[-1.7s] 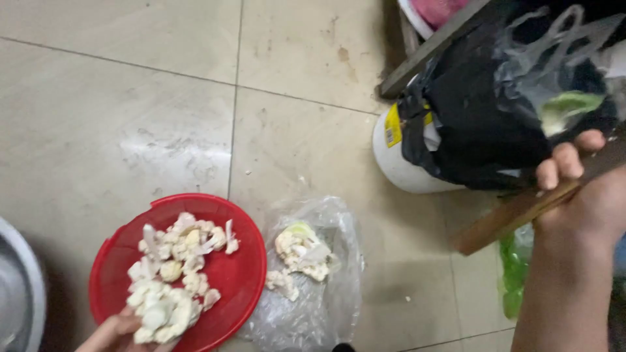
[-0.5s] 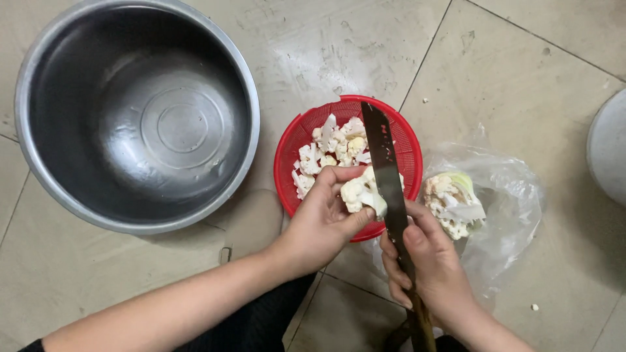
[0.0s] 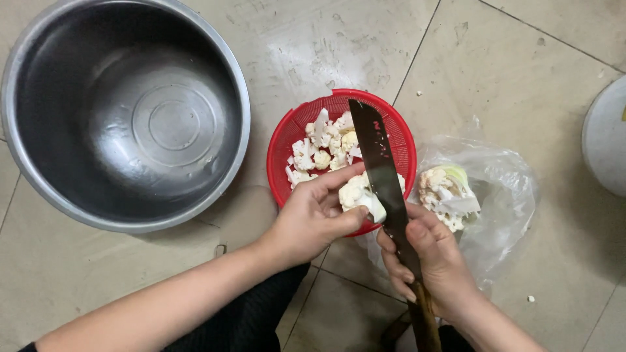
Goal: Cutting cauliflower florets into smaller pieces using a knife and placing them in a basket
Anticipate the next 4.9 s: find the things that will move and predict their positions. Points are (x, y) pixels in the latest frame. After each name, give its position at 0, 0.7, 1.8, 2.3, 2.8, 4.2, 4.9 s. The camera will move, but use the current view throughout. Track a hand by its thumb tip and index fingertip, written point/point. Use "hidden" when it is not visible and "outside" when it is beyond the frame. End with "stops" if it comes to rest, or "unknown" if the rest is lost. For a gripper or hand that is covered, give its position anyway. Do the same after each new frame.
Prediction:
large knife with wooden handle: (397, 225) (457, 216) (391, 235) (389, 237) (390, 237) (386, 225) (403, 219)
cauliflower floret cluster: (368, 196) (400, 180) (374, 188) (376, 190) (376, 201) (346, 185) (362, 173)
left hand: (359, 215)/(366, 168) (348, 220)/(372, 169) (348, 192)/(363, 193) (351, 196)/(355, 208) (358, 211)/(367, 207) (330, 157)/(365, 160) (345, 184)/(348, 162)
right hand: (412, 223)/(396, 200) (494, 186)/(428, 204) (398, 266)/(394, 200) (399, 270)/(393, 205) (391, 255)/(393, 217) (406, 225)/(364, 215) (419, 223)/(389, 229)

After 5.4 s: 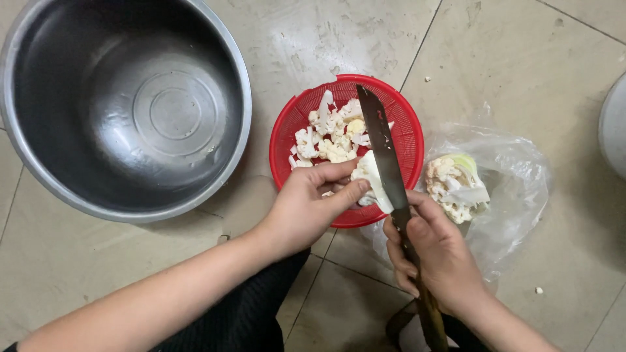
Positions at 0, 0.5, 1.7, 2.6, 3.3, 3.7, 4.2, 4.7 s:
large knife with wooden handle: (403, 217) (403, 218) (438, 212) (558, 264) (564, 243) (547, 231) (476, 233) (443, 261)
cauliflower floret cluster: (372, 181) (379, 193) (343, 159) hidden (347, 166) (347, 166) hidden hidden
small cauliflower floret: (417, 201) (417, 201) (417, 201) (417, 201) (436, 201) (440, 211) (398, 179) (428, 193)
left hand: (361, 190)/(365, 166) (363, 195)/(375, 183) (331, 163)/(339, 146) (461, 176)/(482, 163) (438, 202)/(437, 194) (433, 207)/(436, 197) (400, 203)/(390, 190) (410, 223)/(410, 208)
right hand: (413, 217)/(390, 198) (416, 209)/(405, 192) (445, 172)/(409, 173) (595, 215)/(553, 217) (600, 215)/(544, 194) (576, 204)/(525, 188) (489, 245)/(474, 196) (423, 293)/(467, 202)

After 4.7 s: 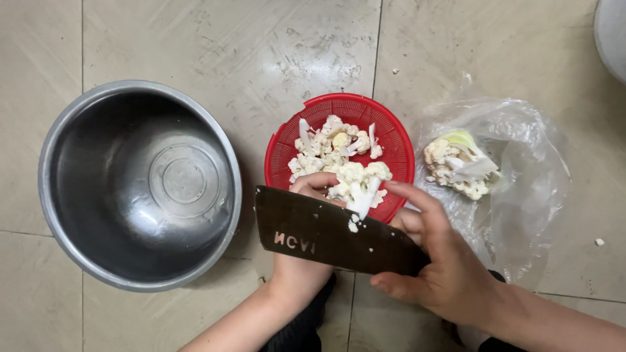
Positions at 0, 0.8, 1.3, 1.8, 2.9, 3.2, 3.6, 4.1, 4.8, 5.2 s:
large knife with wooden handle: (381, 250) (384, 228) (434, 204) (476, 189) (525, 169) (544, 157) (539, 166) (507, 176) (491, 176) (539, 169)
small cauliflower floret: (360, 188) (381, 196) (363, 173) (363, 173) hidden hidden hidden hidden hidden hidden
large cauliflower chunk with leaf: (461, 165) (461, 165) (461, 165) (461, 165) (461, 165) (461, 165) (461, 165) (461, 165) (452, 169) (477, 160)
left hand: (350, 223)/(341, 209) (359, 247)/(347, 227) (307, 203)/(300, 182) (304, 142)/(293, 118) (311, 187)/(294, 148) (314, 199)/(308, 164) (293, 206)/(292, 144) (303, 198)/(291, 152) (308, 205)/(308, 167) (321, 211)/(321, 172)
right hand: (371, 287)/(388, 186) (383, 249)/(398, 177) (429, 168)/(397, 148) (484, 140)/(438, 150) (543, 115)/(482, 132) (560, 115)/(513, 126) (519, 143)/(503, 136) (490, 182)/(507, 135) (456, 182)/(478, 136) (494, 181)/(522, 125)

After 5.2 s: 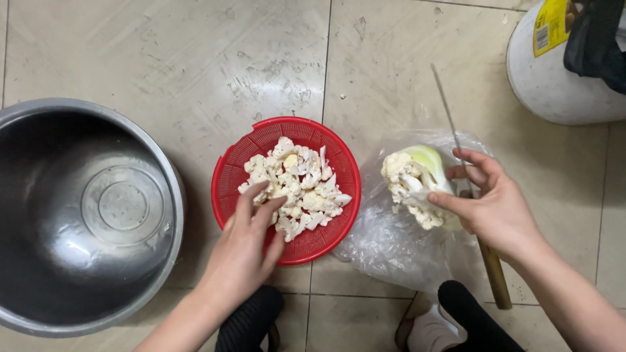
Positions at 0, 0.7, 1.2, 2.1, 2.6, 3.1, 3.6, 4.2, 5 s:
large knife with wooden handle: (471, 191) (502, 204) (489, 206) (479, 209) (478, 209) (478, 210) (479, 208) (413, 210) (336, 266)
large cauliflower chunk with leaf: (419, 186) (435, 221) (409, 222) (399, 219) (400, 218) (401, 218) (395, 223) (300, 219) (272, 202)
left hand: (278, 237)/(277, 198) (288, 253)/(293, 231) (259, 214)/(250, 168) (236, 216)/(238, 193) (243, 221)/(248, 199) (246, 222)/(253, 199) (247, 222)/(256, 202) (332, 245)/(327, 203) (262, 222)/(287, 212)
right hand: (435, 202)/(455, 152) (475, 204)/(471, 200) (451, 211)/(461, 179) (440, 211)/(458, 181) (441, 212)/(455, 180) (441, 211)/(457, 178) (445, 208)/(451, 180) (394, 200)/(376, 187) (349, 287)/(332, 213)

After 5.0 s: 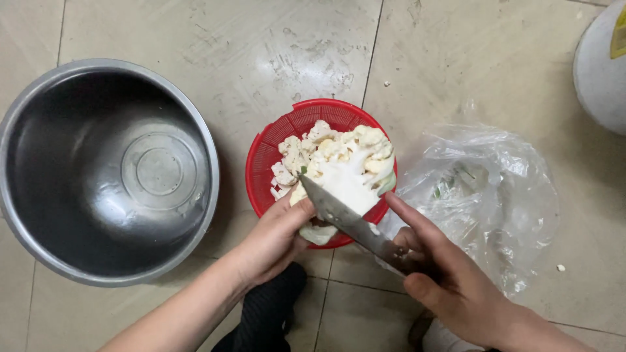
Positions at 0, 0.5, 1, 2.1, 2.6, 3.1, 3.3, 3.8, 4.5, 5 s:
large knife with wooden handle: (389, 254) (386, 255) (389, 255) (424, 207) (516, 205) (451, 218) (397, 250) (381, 272) (385, 260) (393, 232)
large cauliflower chunk with leaf: (344, 178) (353, 189) (358, 194) (375, 228) (315, 209) (327, 208) (324, 200) (339, 201) (355, 201) (340, 214)
cauliflower piece with pale green stalk: hidden hidden hidden (434, 150) (533, 192) stops
left hand: (313, 199)/(336, 193) (324, 211)/(343, 199) (334, 227)/(345, 208) (368, 240)/(384, 224) (304, 212)/(322, 193) (309, 210)/(327, 183) (311, 207)/(326, 187) (320, 205)/(334, 188) (337, 233)/(345, 224) (327, 214)/(340, 199)
right hand: (404, 277)/(389, 200) (397, 278)/(385, 203) (392, 279)/(392, 208) (419, 222)/(422, 195) (502, 185)/(488, 170) (468, 204)/(429, 183) (411, 275)/(384, 207) (371, 305)/(364, 217) (373, 287)/(377, 209) (389, 237)/(376, 186)

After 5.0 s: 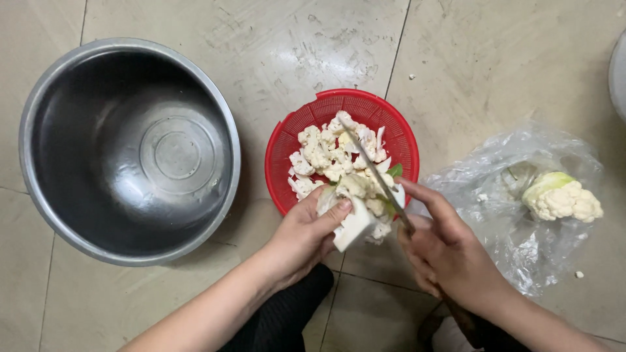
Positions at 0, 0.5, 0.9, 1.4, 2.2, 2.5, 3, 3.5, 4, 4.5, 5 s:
large knife with wooden handle: (411, 230) (378, 249) (377, 251) (382, 254) (376, 242) (373, 234) (429, 213) (412, 225) (372, 248) (391, 234) (375, 264)
large cauliflower chunk with leaf: (356, 207) (340, 191) (345, 191) (351, 193) (347, 192) (343, 194) (321, 218) (328, 215) (339, 198) (349, 215) (343, 194)
left hand: (344, 207)/(357, 192) (307, 193)/(326, 184) (312, 195)/(325, 182) (284, 174)/(288, 163) (334, 217)/(321, 174) (333, 210)/(350, 192) (313, 190)/(328, 198) (333, 196)/(336, 189) (311, 179)/(338, 186) (328, 198)/(352, 202) (326, 206)/(337, 189)
right hand: (407, 235)/(396, 181) (373, 258)/(365, 190) (364, 282)/(363, 199) (371, 284)/(376, 210) (363, 270)/(364, 211) (367, 259)/(374, 206) (448, 173)/(398, 175) (427, 195)/(393, 229) (374, 259)/(366, 201) (395, 234)/(374, 189) (364, 290)/(362, 210)

